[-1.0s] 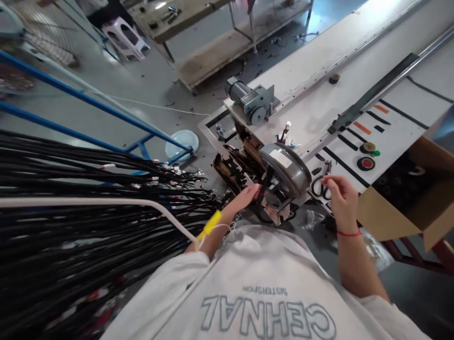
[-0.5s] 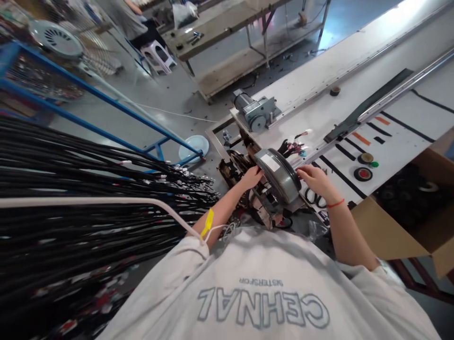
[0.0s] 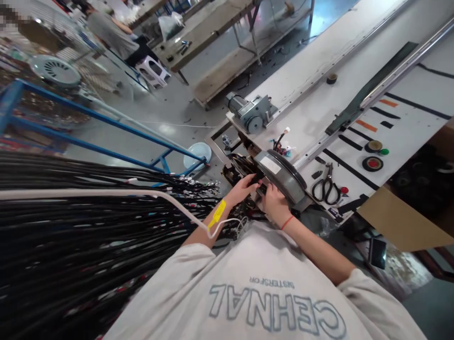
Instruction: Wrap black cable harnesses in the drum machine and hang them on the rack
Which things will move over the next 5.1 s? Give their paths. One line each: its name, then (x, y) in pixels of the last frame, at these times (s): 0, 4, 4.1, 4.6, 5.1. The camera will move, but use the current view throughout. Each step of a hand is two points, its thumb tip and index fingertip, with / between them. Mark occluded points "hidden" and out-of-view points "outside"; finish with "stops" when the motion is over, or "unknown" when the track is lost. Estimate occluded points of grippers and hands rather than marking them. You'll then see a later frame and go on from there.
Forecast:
black cable harness: (258, 180) (264, 187) (259, 192) (233, 206) (243, 202)
left hand: (261, 182)/(261, 175) (270, 188)/(266, 182) (261, 196)/(258, 196) (227, 214)/(226, 214) unknown
right hand: (265, 196)/(265, 189) (372, 148)/(370, 144) (382, 157)/(384, 152) (378, 161)/(385, 153) (343, 186)/(373, 189)

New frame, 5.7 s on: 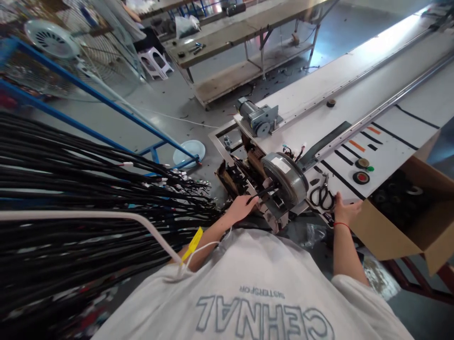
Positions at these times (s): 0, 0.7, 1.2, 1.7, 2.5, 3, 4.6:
black cable harness: (260, 195) (258, 200) (256, 200) (252, 203) (261, 196) (250, 205) (256, 204)
left hand: (258, 197)/(253, 208) (256, 202)/(252, 210) (253, 204)/(250, 212) (246, 208)/(246, 214) (256, 196)/(257, 206) (245, 212)/(243, 219) (253, 214)/(249, 218)

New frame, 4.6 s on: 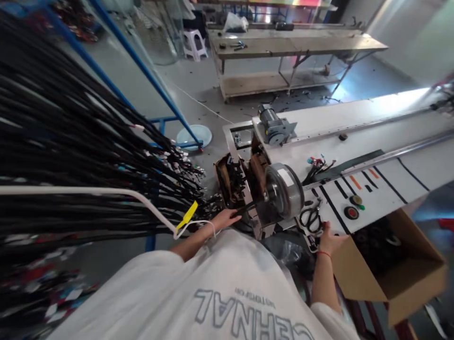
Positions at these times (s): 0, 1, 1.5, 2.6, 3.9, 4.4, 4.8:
black cable harness: (247, 208) (264, 196) (244, 206) hidden (266, 194) (264, 178) (260, 174)
black scissors: (311, 216) (311, 216) (311, 216) (311, 216) (306, 214) (286, 248) (278, 237)
left hand: (241, 216)/(236, 219) (260, 199)/(256, 206) (238, 211)/(236, 213) unknown
right hand: (327, 220)/(344, 227) (328, 221)/(345, 234) (328, 221)/(346, 235) (327, 223)/(345, 237) (303, 182)/(301, 187) (288, 233)/(278, 231) (286, 216)/(274, 227)

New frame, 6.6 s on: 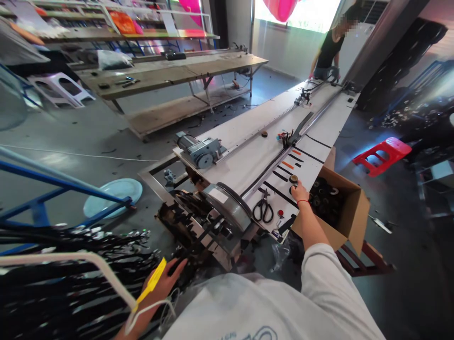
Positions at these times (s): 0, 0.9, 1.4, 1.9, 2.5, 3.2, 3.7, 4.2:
black cable harness: (195, 247) (202, 215) (208, 223) (205, 228) (200, 242) (201, 237) (209, 229) (207, 231)
left hand: (185, 261)/(184, 266) (200, 219)/(203, 224) (206, 224)/(209, 229) (210, 232)/(211, 229) (187, 261)/(186, 268) (197, 247)/(195, 254) (205, 230)/(204, 246) (206, 242)/(203, 249)
right hand: (294, 188)/(298, 182) (207, 218)/(207, 217) (206, 218)/(211, 220) (200, 224)/(202, 225) (279, 208)/(294, 208) stops

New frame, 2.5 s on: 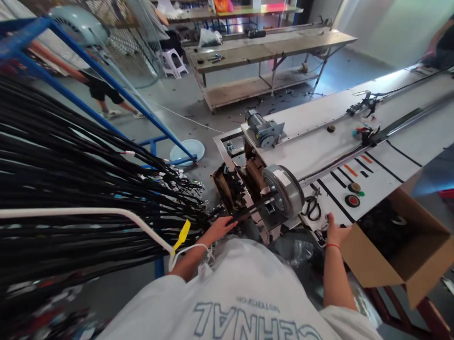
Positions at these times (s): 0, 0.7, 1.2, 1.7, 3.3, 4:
black cable harness: (247, 212) (251, 208) (261, 204) (256, 205) (248, 205) (250, 209)
left hand: (236, 222)/(233, 226) (247, 214)/(243, 219) (258, 204)/(253, 216) (254, 214)/(250, 218) (240, 212)/(239, 213) (240, 215)/(238, 220)

